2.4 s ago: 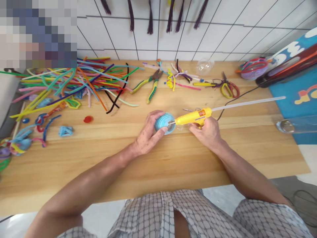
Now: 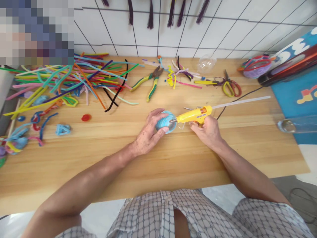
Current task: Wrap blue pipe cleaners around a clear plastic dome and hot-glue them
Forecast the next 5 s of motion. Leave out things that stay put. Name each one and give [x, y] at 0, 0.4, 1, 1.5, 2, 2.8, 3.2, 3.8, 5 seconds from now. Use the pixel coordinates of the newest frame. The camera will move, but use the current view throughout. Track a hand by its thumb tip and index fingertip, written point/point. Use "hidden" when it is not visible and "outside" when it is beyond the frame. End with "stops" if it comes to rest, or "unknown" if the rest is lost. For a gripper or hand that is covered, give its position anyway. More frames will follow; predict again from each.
yellow hot glue gun: [196, 114] [195, 116] [198, 116] [198, 116] [198, 116] [203, 114] [233, 93] [232, 98] [232, 98]
left hand: [167, 130]/[169, 116] [167, 130]/[168, 118] [167, 131]/[168, 118] [167, 131]/[168, 118] [167, 130]/[168, 118] [168, 130]/[168, 118] [168, 129]/[168, 115] [168, 127]/[168, 113] [162, 124]/[159, 111]
right hand: [192, 124]/[198, 127] [191, 125]/[198, 128] [194, 125]/[202, 128] [194, 126]/[201, 129] [194, 125]/[201, 128] [195, 120]/[201, 124] [227, 100]/[231, 95] [231, 117]/[235, 115] [254, 122]/[253, 124]

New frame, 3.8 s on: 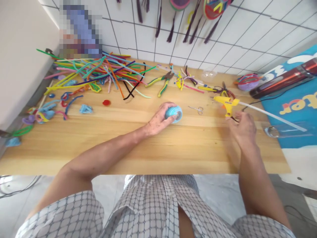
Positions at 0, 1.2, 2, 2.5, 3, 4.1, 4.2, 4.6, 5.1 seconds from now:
small silver scissors: [197, 110] [197, 110] [197, 110] [197, 110] [197, 106] [189, 123] [188, 123] [181, 123] [181, 124]
left hand: [176, 117]/[176, 107] [170, 115]/[168, 105] [173, 114]/[168, 104] [174, 117]/[174, 107] [177, 118]/[178, 108] [173, 117]/[171, 105] [173, 118]/[172, 106] [175, 119]/[173, 107] [176, 120]/[174, 108]
right hand: [226, 117]/[230, 116] [244, 121]/[244, 124] [222, 137]/[217, 135] [198, 112]/[198, 110] [197, 106]/[197, 106] [186, 120]/[184, 122] [185, 121]/[183, 122] [180, 124]/[180, 125] [179, 123]/[179, 125]

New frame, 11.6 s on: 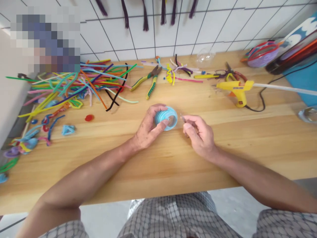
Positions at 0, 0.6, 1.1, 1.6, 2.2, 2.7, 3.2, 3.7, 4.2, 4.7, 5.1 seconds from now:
clear dome wrapped in blue pipe cleaners: [166, 118] [165, 119] [161, 111] [165, 117] [163, 117] [154, 113] [156, 113] [162, 119] [164, 116] [165, 114] [168, 116]
small silver scissors: [185, 124] [195, 121] stops
left hand: [167, 122]/[167, 110] [167, 120]/[166, 109] [154, 105]/[157, 100] [171, 125]/[165, 105] [168, 123]/[161, 103] [149, 110]/[153, 105] [143, 107]/[156, 106] [166, 128]/[155, 106] [173, 124]/[157, 103] [151, 115]/[159, 101] [164, 119]/[165, 103]
right hand: [183, 125]/[180, 119] [179, 134]/[179, 115] [178, 136]/[176, 119] [175, 133]/[175, 118] [174, 134]/[172, 118] [169, 136]/[168, 120] [173, 136]/[172, 121] [176, 137]/[175, 123] [174, 131]/[176, 116] [165, 126]/[171, 100] [171, 127]/[175, 102]

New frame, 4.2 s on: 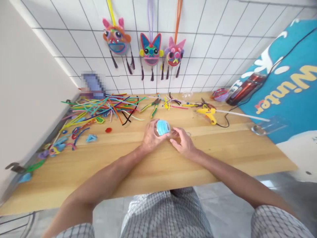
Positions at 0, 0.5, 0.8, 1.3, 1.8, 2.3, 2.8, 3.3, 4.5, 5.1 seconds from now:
left hand: [170, 134]/[159, 120] [156, 125]/[160, 118] [164, 128]/[164, 120] [164, 130]/[162, 121] [158, 124]/[156, 117] [161, 121]/[160, 116] [166, 132]/[163, 120] [162, 128]/[163, 122] stops
right hand: [171, 140]/[171, 128] [164, 135]/[167, 118] [168, 136]/[170, 119] [165, 137]/[165, 119] [162, 135]/[165, 118] [167, 123]/[166, 121] [169, 129]/[169, 126] [168, 133]/[169, 128] stops

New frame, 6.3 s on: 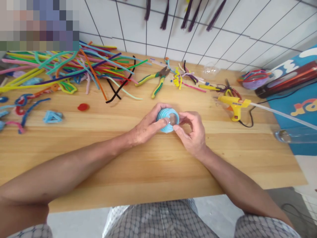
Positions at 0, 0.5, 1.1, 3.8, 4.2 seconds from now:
left hand: [171, 120]/[171, 110] [172, 123]/[172, 111] stops
right hand: [174, 126]/[177, 115] [175, 129]/[169, 120] [176, 130]/[170, 119] unknown

